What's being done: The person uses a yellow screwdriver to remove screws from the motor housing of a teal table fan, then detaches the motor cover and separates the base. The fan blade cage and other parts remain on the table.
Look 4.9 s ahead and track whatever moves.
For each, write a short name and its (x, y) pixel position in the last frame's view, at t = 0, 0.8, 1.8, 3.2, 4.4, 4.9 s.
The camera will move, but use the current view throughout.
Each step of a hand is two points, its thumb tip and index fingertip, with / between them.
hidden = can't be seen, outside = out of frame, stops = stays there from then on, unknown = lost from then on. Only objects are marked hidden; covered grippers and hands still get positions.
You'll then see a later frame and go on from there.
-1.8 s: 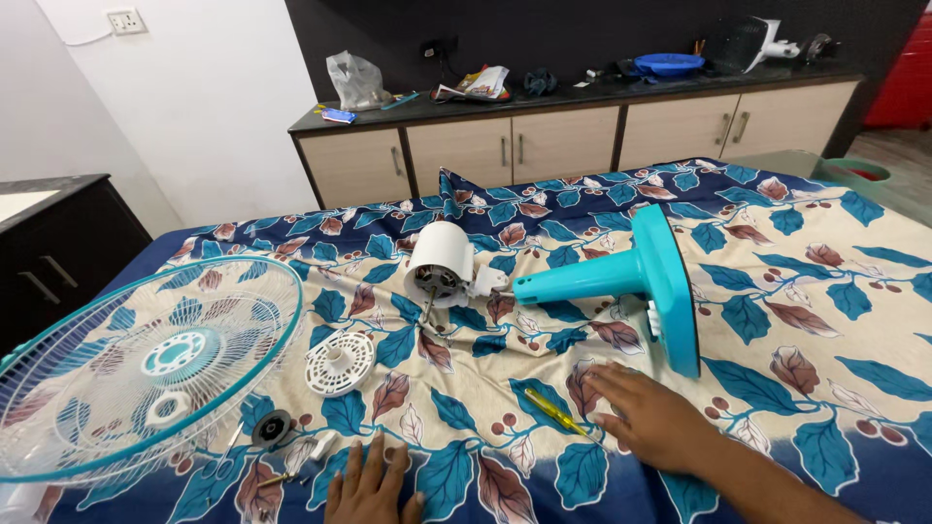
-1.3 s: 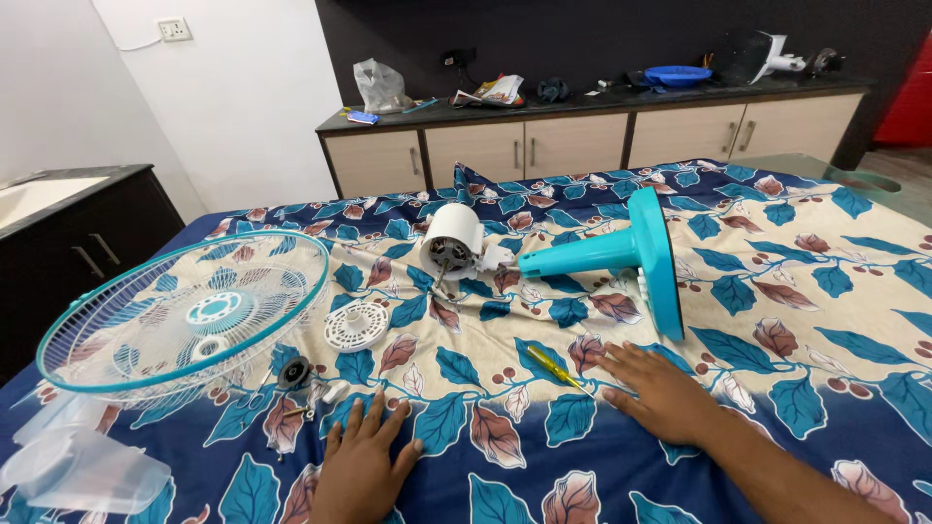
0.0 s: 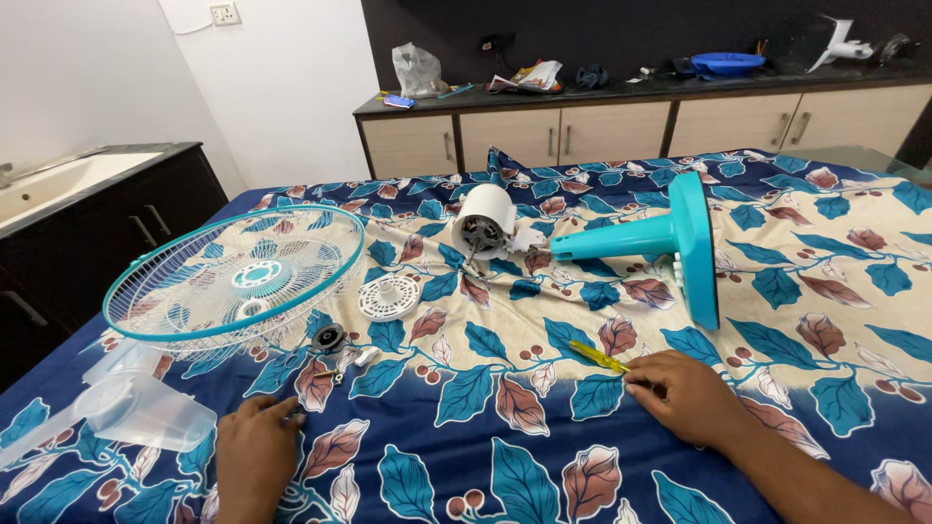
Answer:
yellow screwdriver: (600, 358) (464, 355) (451, 386) (707, 268) (670, 266) (624, 288)
teal fan base with stand: (671, 243) (671, 243) (671, 243) (669, 243) (581, 295) (531, 299)
left hand: (297, 417)/(293, 406) (300, 418)/(292, 415) (326, 379)/(325, 381) (474, 385)/(455, 361) (486, 393)/(467, 371) (485, 392)/(466, 372)
right hand: (631, 393)/(626, 377) (488, 353)/(495, 347) (476, 376)/(483, 373) (668, 306)/(713, 292) (633, 291)/(663, 297) (591, 317)/(622, 316)

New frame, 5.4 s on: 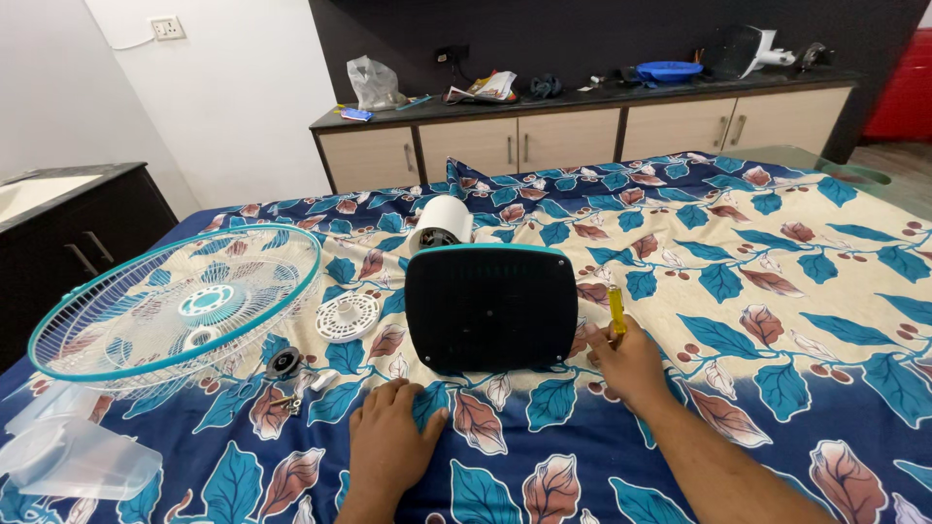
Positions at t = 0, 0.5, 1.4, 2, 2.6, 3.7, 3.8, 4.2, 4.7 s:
yellow screwdriver: (616, 307) (507, 396) (548, 387) (566, 413) (600, 395) (589, 377) (591, 377) (594, 376) (610, 373)
left hand: (441, 413)/(417, 385) (505, 413)/(481, 364) (554, 413)/(538, 403) (449, 361)/(406, 334) (443, 350)/(432, 352) (436, 347)/(439, 347) (438, 348)/(439, 347) (436, 350)/(431, 345) (439, 351)/(436, 351)
right hand: (589, 328)/(600, 340) (526, 403)/(541, 387) (548, 392)/(535, 396) (569, 389)/(548, 396) (592, 374)/(574, 386) (582, 385)/(593, 380) (580, 387)/(593, 382) (586, 386)/(598, 370) (606, 377)/(611, 361)

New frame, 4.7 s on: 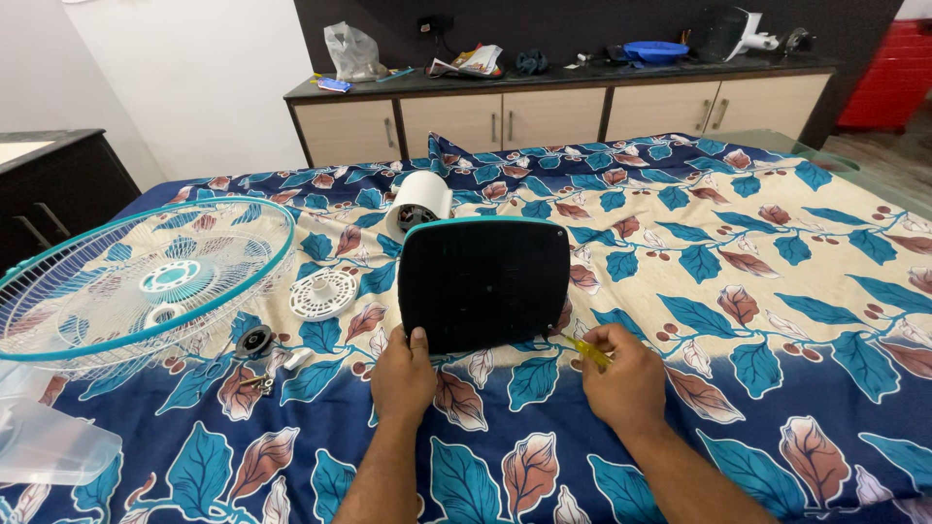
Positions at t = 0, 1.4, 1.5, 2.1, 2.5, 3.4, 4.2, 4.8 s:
yellow screwdriver: (588, 351) (578, 341) (580, 341) (577, 351) (576, 351) (556, 366) stops
left hand: (416, 329)/(413, 329) (417, 330)/(416, 332) (418, 330)/(415, 332) (417, 329)/(400, 322) (510, 363)/(499, 344) (571, 398)/(551, 392) (578, 407)/(551, 380) (577, 406)/(547, 375)
right hand: (584, 355)/(590, 339) (575, 345)/(593, 334) (578, 346)/(591, 333) (571, 354)/(587, 333) (582, 354)/(581, 332) (574, 342)/(570, 335) (555, 353)/(556, 342) (568, 357)/(558, 343)

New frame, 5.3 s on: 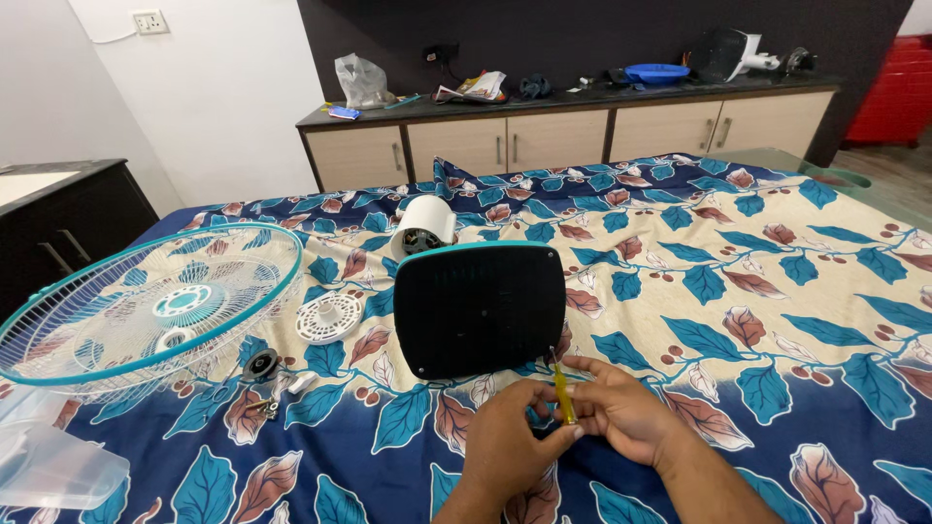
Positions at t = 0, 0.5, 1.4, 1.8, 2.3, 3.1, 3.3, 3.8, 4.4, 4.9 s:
yellow screwdriver: (562, 394) (564, 396) (563, 396) (564, 397) (564, 401) (506, 382) stops
left hand: (578, 434)/(554, 398) (577, 433)/(553, 395) (579, 436)/(557, 389) (579, 437)/(558, 384) (579, 436)/(560, 382) (487, 370)/(492, 379) (488, 370)/(492, 377) (493, 375)/(497, 378) stops
right hand: (574, 382)/(564, 365) (567, 383)/(561, 362) (573, 384)/(565, 366) (573, 386)/(566, 362) (566, 380)/(566, 362) (570, 354)/(574, 337) (550, 355)/(570, 339) (549, 353)/(565, 354) stops

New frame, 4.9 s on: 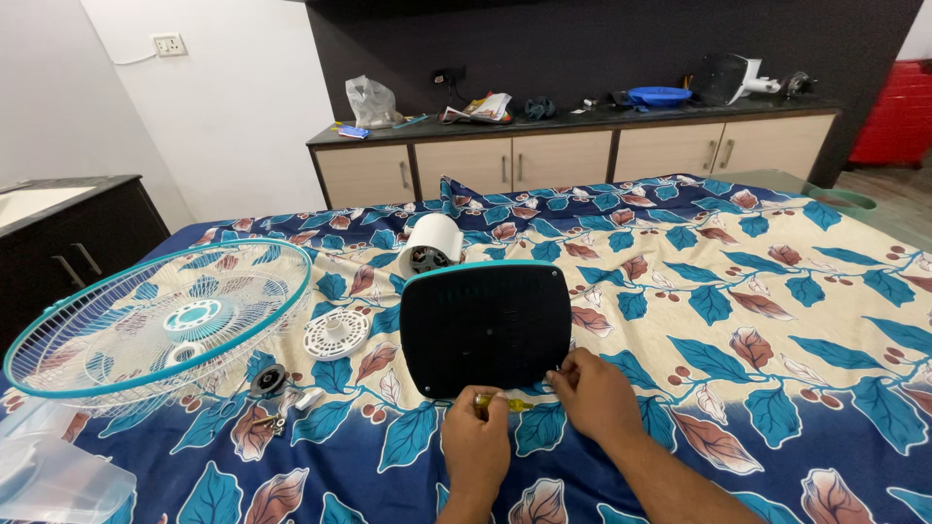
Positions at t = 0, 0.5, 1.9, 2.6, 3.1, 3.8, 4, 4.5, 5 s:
yellow screwdriver: (510, 403) (511, 403) (520, 402) (522, 412) (507, 420) (511, 420) (511, 415) (563, 346) (594, 338)
small silver screw: (556, 371) (560, 372) (543, 384) (519, 399) hidden hidden hidden hidden hidden
left hand: (498, 395)/(502, 399) (497, 394)/(501, 398) (524, 412)/(515, 400) (521, 403)/(520, 404) (450, 379)/(460, 388) (346, 413)/(333, 409) (353, 397)/(329, 386) (440, 401)/(394, 364) (442, 409)/(416, 369)
right hand: (551, 376)/(567, 374) (565, 373)/(572, 367) (548, 383)/(548, 378) (528, 405)/(529, 395) (523, 427)/(513, 405) (526, 423)/(516, 402) (525, 418)/(522, 404) (558, 364)/(570, 354) (590, 346)/(594, 350)

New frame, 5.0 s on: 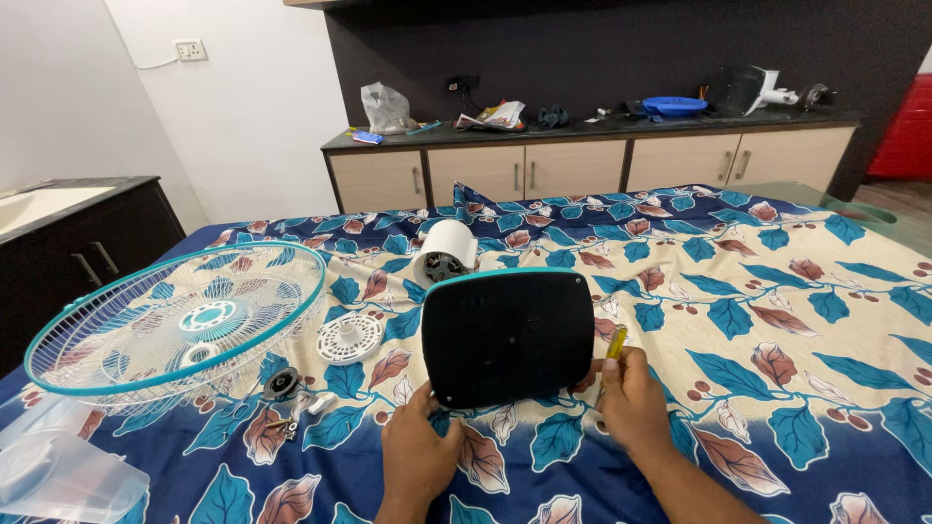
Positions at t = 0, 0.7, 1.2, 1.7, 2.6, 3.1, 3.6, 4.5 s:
yellow screwdriver: (613, 351) (585, 366) (524, 426) (522, 425) (501, 458) (494, 462) (495, 451) (500, 451)
teal fan base with stand: (508, 336) (526, 338) stops
left hand: (458, 419)/(432, 377) (466, 416)/(459, 406) (463, 416)/(457, 404) (469, 409)/(447, 374) (472, 412)/(455, 375) (470, 412)/(455, 380) (464, 410)/(454, 378) (471, 399)/(470, 429)
right hand: (609, 360)/(612, 363) (573, 371)/(571, 370) (519, 431)/(501, 420) (519, 426)/(517, 420) (486, 489)/(486, 461) (499, 452)/(496, 447) (498, 442)/(496, 444) (504, 427)/(499, 436)

